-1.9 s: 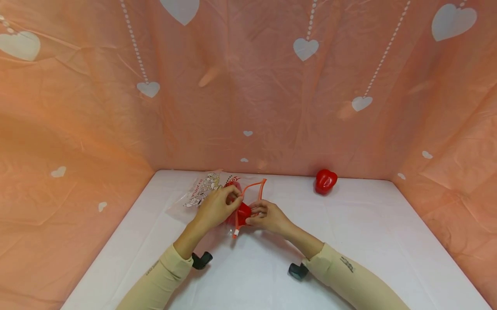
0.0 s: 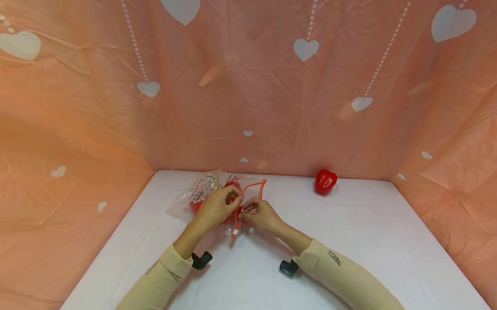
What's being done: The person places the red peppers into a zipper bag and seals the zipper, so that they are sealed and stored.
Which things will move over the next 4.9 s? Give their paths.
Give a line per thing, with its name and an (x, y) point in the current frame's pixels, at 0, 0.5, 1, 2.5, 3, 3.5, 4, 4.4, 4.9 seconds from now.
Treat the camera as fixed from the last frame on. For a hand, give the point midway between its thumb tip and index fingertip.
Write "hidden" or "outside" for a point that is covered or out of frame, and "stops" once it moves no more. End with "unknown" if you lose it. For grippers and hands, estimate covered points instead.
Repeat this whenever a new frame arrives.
right hand: (238, 213) (240, 214) (251, 212) (296, 199) (306, 192) (313, 187) (317, 183) (318, 182) (323, 181)

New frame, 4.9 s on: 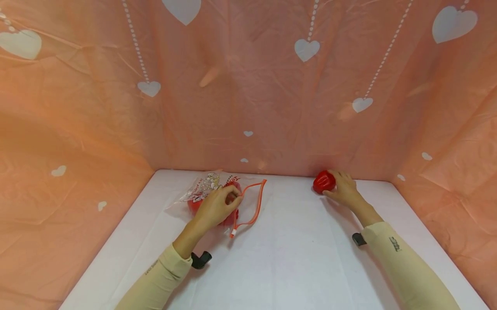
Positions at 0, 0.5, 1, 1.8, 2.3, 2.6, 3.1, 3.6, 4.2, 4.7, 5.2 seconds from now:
red bell pepper: (324, 182) (325, 183) (325, 184) (316, 186) (305, 189) (298, 190) (289, 194) (280, 198) (269, 202) (261, 202) (257, 203)
right hand: (323, 182) (329, 182) (327, 184) (319, 186) (307, 189) (301, 190) (292, 194) (283, 199) (273, 201) (265, 202) (259, 202)

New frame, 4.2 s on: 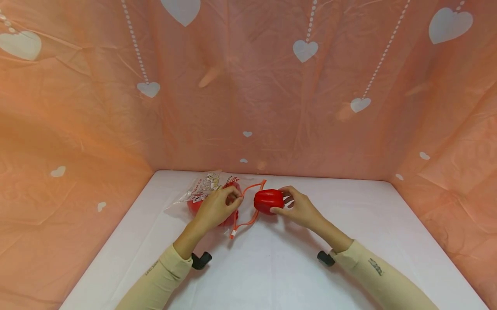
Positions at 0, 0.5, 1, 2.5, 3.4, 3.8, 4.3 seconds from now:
red bell pepper: (269, 201) (261, 202) (256, 203) (251, 203) (248, 202) (247, 201) (244, 200)
right hand: (272, 201) (264, 202) (259, 202) (255, 205) (252, 206) (251, 204) (247, 203)

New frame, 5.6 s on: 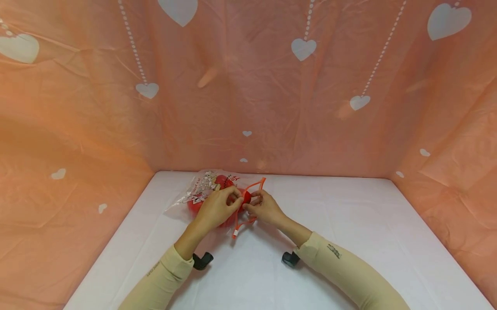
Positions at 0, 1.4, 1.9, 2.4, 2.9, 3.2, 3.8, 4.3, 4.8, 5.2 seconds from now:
left hand: (240, 201) (240, 201) (241, 203) (237, 212) (230, 226) (225, 233) (221, 245) (225, 250) stops
right hand: (244, 202) (247, 208) (248, 217) (248, 226) (246, 234) (243, 238) (238, 244) (236, 244) stops

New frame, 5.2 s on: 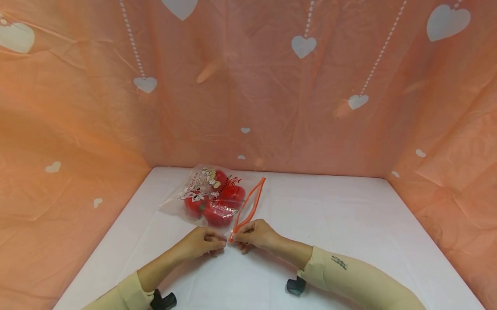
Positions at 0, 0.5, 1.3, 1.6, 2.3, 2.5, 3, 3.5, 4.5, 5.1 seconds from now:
right hand: (230, 240) (230, 241) (230, 238) (230, 239) (230, 238) (232, 235) (232, 233) (233, 232) (241, 218) (243, 214)

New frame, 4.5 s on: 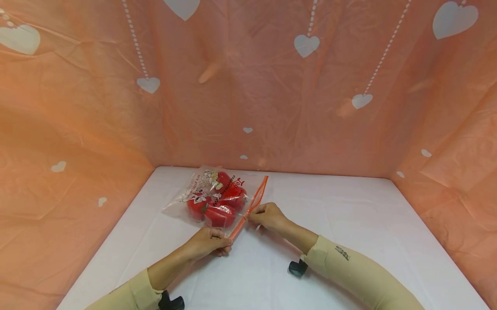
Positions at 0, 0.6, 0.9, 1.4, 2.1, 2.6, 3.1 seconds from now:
right hand: (244, 220) (246, 216) (248, 212) (252, 202) (259, 191) (262, 186) (263, 184)

